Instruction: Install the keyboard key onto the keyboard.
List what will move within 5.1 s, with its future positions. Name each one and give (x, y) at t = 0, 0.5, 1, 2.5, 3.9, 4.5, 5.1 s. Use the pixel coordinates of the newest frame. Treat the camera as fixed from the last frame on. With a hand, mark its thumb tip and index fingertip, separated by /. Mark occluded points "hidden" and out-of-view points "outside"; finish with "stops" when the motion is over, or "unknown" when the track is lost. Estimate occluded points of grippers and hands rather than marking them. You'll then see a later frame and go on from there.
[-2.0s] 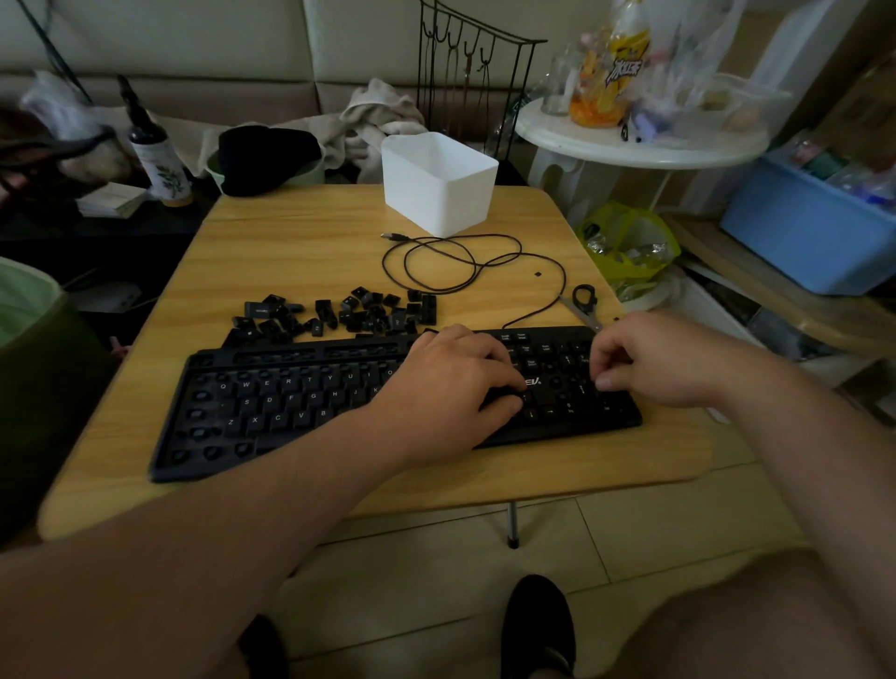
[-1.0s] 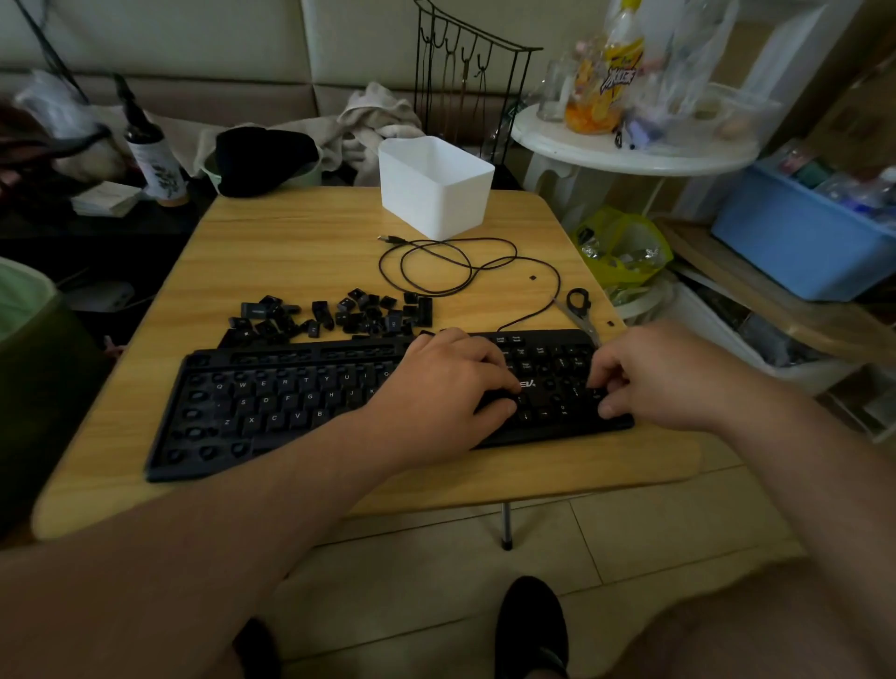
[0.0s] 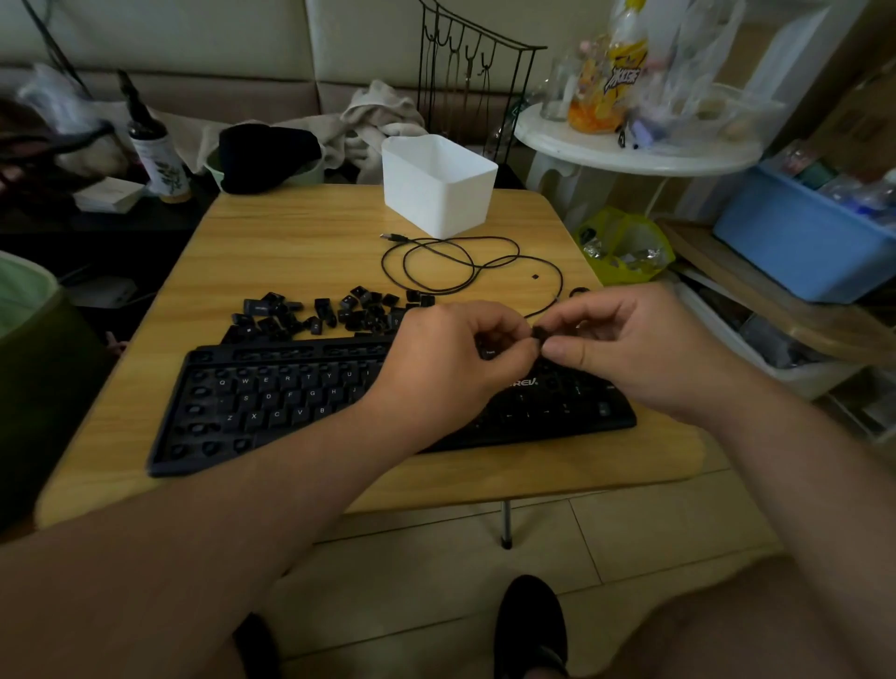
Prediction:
small black keycap: (539, 336) (606, 363) (591, 386) (589, 380) hidden hidden hidden
small black keycap: hidden hidden hidden hidden hidden (404, 307) (455, 268)
left hand: (531, 346)/(528, 347) (533, 393)/(539, 364) (533, 417)/(539, 390) (536, 418)/(540, 390) (410, 303)/(421, 295) (400, 297)/(416, 291) (458, 292)/(450, 256)
right hand: (545, 348)/(538, 328) (606, 371)/(597, 361) (593, 391)/(581, 376) (590, 385)/(592, 382) (472, 311)/(478, 318) (453, 307)/(446, 309) (458, 270)/(455, 255)

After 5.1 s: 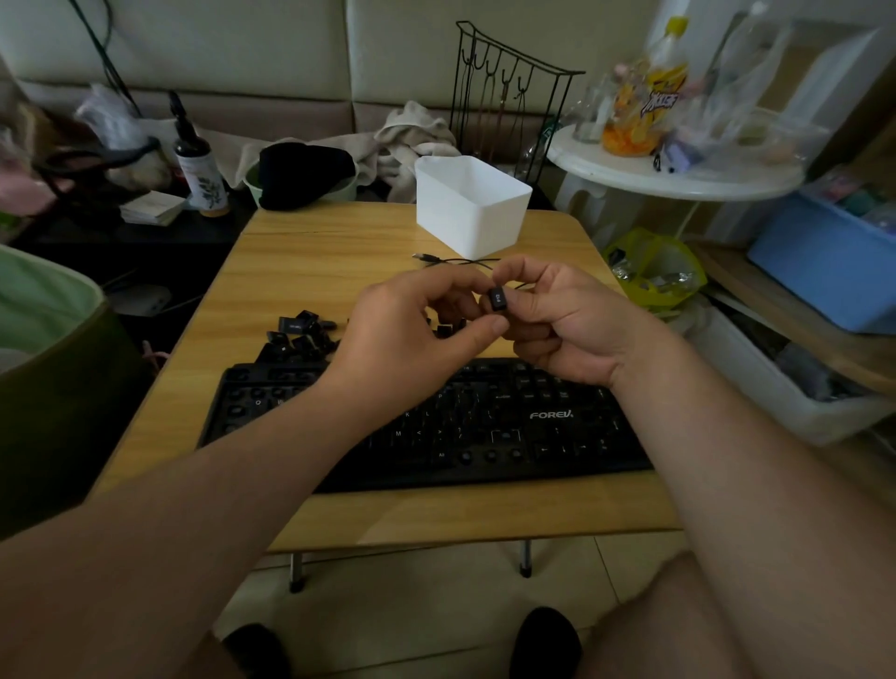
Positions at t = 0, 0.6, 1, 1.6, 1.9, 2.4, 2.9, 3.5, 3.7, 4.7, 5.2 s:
small black keycap: (496, 298) (488, 291) (488, 307) (489, 366) (489, 367) (489, 366) (487, 366) hidden hidden hidden hidden
long black keycap: (459, 331) (459, 331) (459, 331) (459, 331) (459, 331) (459, 331) (459, 331) (459, 330) (458, 336) (487, 327) (490, 317)
left hand: (499, 323)/(491, 286) (483, 301)/(487, 279) (481, 320)/(488, 301) (459, 363)/(480, 357) (462, 365)/(481, 359) (460, 367)/(482, 359) (460, 370)/(482, 361) (417, 329)/(437, 326) (416, 329)/(437, 328) (480, 343)/(486, 306) (489, 325)/(497, 282)
right hand: (499, 299)/(495, 284) (502, 301)/(493, 275) (495, 311)/(494, 301) (497, 368)/(497, 364) (498, 370)/(498, 366) (498, 368)/(497, 362) (499, 375)/(500, 373) (456, 331)/(455, 324) (458, 328)/(460, 332) (511, 320)/(493, 322) (505, 330)/(501, 325)

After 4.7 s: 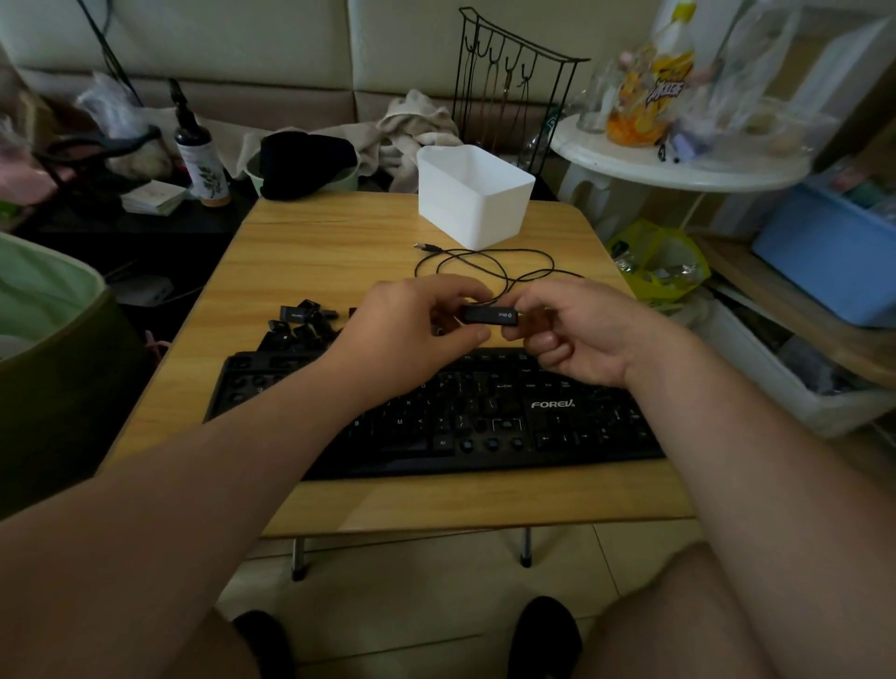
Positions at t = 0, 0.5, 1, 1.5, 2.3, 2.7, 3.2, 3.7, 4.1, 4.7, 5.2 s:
long black keycap: (489, 315) (492, 305) (477, 285) (481, 288) (489, 359) (507, 390) (503, 397) (521, 398) (522, 398) (501, 416) (499, 416)
left hand: (482, 332)/(488, 294) (491, 313)/(500, 270) (484, 303)/(483, 276) (488, 314)/(493, 284) (490, 373)/(508, 352) (489, 393)/(507, 362) (476, 387)/(501, 387) (501, 384)/(514, 379) (505, 397)/(502, 387) (492, 411)/(484, 405) (492, 408)/(484, 403)
right hand: (513, 309)/(495, 311) (507, 319)/(503, 314) (497, 297)/(490, 292) (499, 306)/(511, 283) (501, 361)/(495, 342) (522, 404)/(522, 402) (504, 465)/(483, 419) (529, 406)/(519, 392) (519, 407)/(513, 387) (504, 424)/(500, 412) (505, 414)/(513, 422)

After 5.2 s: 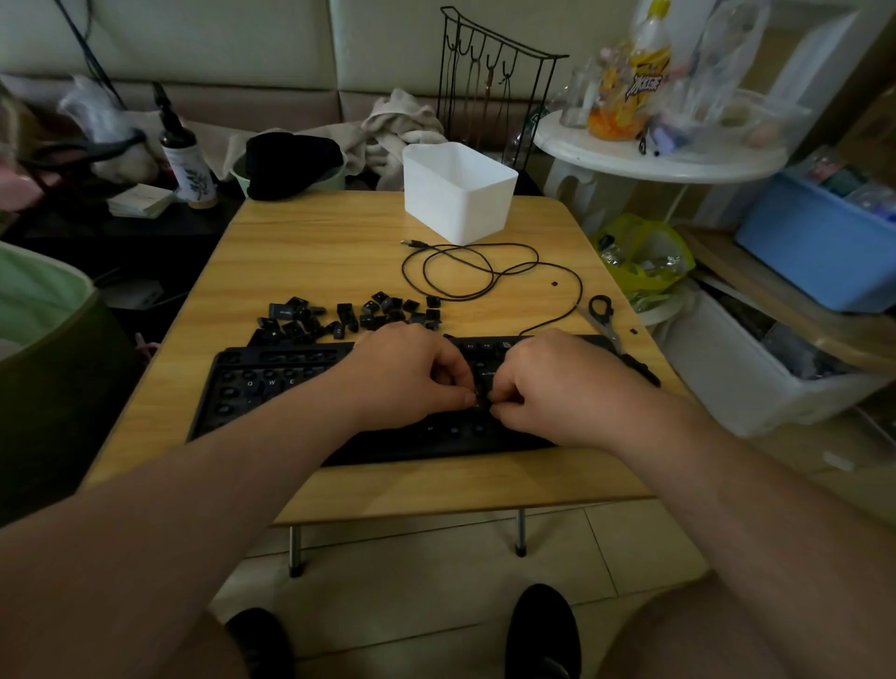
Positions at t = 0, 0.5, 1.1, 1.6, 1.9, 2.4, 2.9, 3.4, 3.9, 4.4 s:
left hand: (477, 396)/(469, 391) (480, 388)/(467, 385) (479, 391)/(465, 386) (470, 392)/(463, 388) (459, 385)/(459, 379) (476, 393)/(465, 388) (476, 390)/(467, 385) (475, 388)/(462, 384) (480, 394)/(472, 389) (479, 397)/(475, 389)
right hand: (490, 402)/(498, 409) (491, 404)/(502, 413) (486, 409)/(479, 400) (493, 412)/(476, 380) (503, 401)/(488, 375) (485, 404)/(475, 396) (485, 405)/(473, 394) (490, 400)/(476, 400) (489, 398)/(467, 391) (488, 399)/(471, 392)

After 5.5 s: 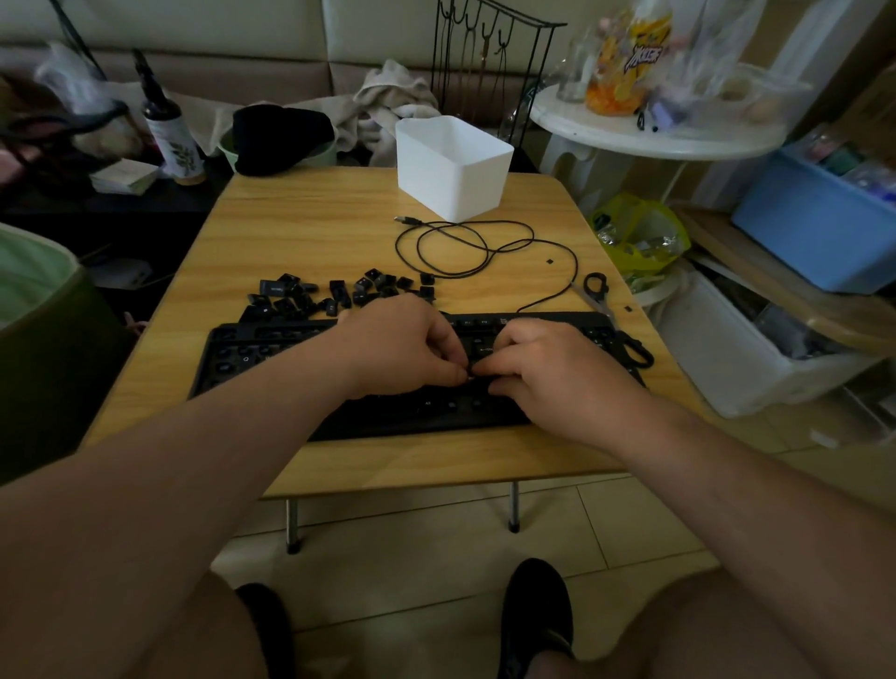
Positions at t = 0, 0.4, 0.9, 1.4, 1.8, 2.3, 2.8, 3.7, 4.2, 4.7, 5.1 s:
long black keycap: (473, 374) (473, 378) (475, 376) (480, 376) (496, 318) (493, 326) (493, 325) (474, 382) (472, 385) (478, 380) (477, 378)
left hand: (473, 370)/(468, 366) (473, 365)/(466, 362) (469, 365)/(464, 363) (474, 379)/(467, 367) (472, 313)/(478, 311) (465, 298)/(471, 339) (467, 303)/(476, 328) (441, 342)/(458, 333) (460, 366)/(460, 360) (475, 364)/(463, 365) (474, 360)/(466, 361)
right hand: (484, 379)/(461, 361) (492, 379)/(475, 377) (493, 383)/(471, 360) (491, 379)/(480, 367) (507, 336)/(499, 305) (519, 316)/(506, 333) (528, 327)/(506, 324) (494, 387)/(488, 366) (489, 377)/(486, 375) (482, 376)/(486, 383) (482, 377)/(496, 387)

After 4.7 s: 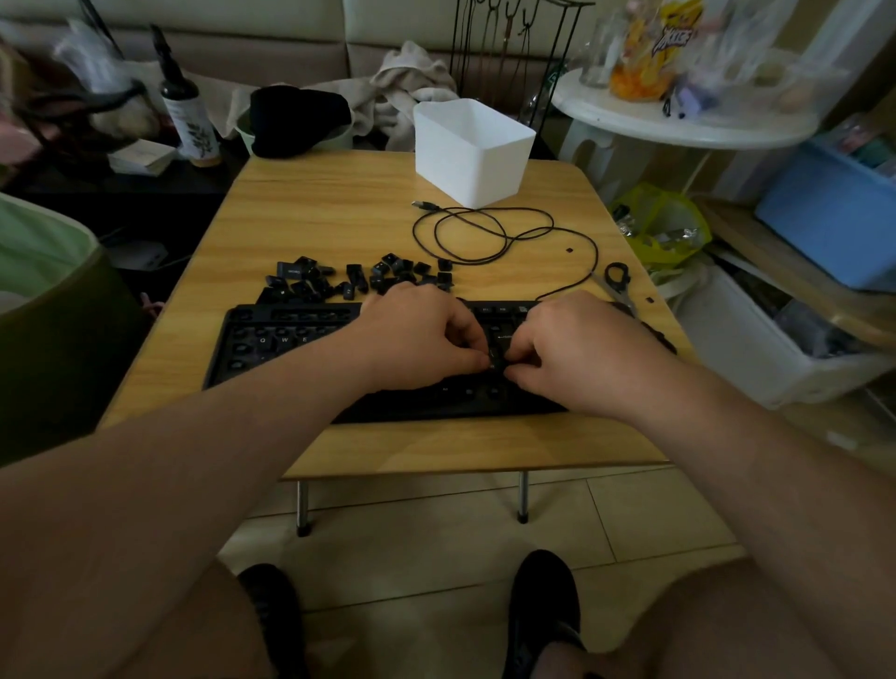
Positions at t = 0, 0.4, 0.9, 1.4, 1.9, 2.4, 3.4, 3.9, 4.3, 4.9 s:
left hand: (494, 351)/(483, 351) (494, 347)/(485, 347) (496, 355)/(477, 346) (494, 356)/(480, 348) (496, 352)/(483, 342) (493, 352)/(476, 344) (487, 348)/(478, 338) (466, 375)/(479, 353) (467, 391)/(464, 356) (469, 400)/(468, 365)
right hand: (501, 363)/(505, 370) (501, 364)/(515, 375) (498, 368)/(500, 370) (502, 368)/(492, 362) (501, 365)/(497, 352) (505, 364)/(500, 348) (502, 365)/(498, 352) (514, 359)/(500, 336) (505, 371)/(498, 368) (535, 376)/(504, 365)

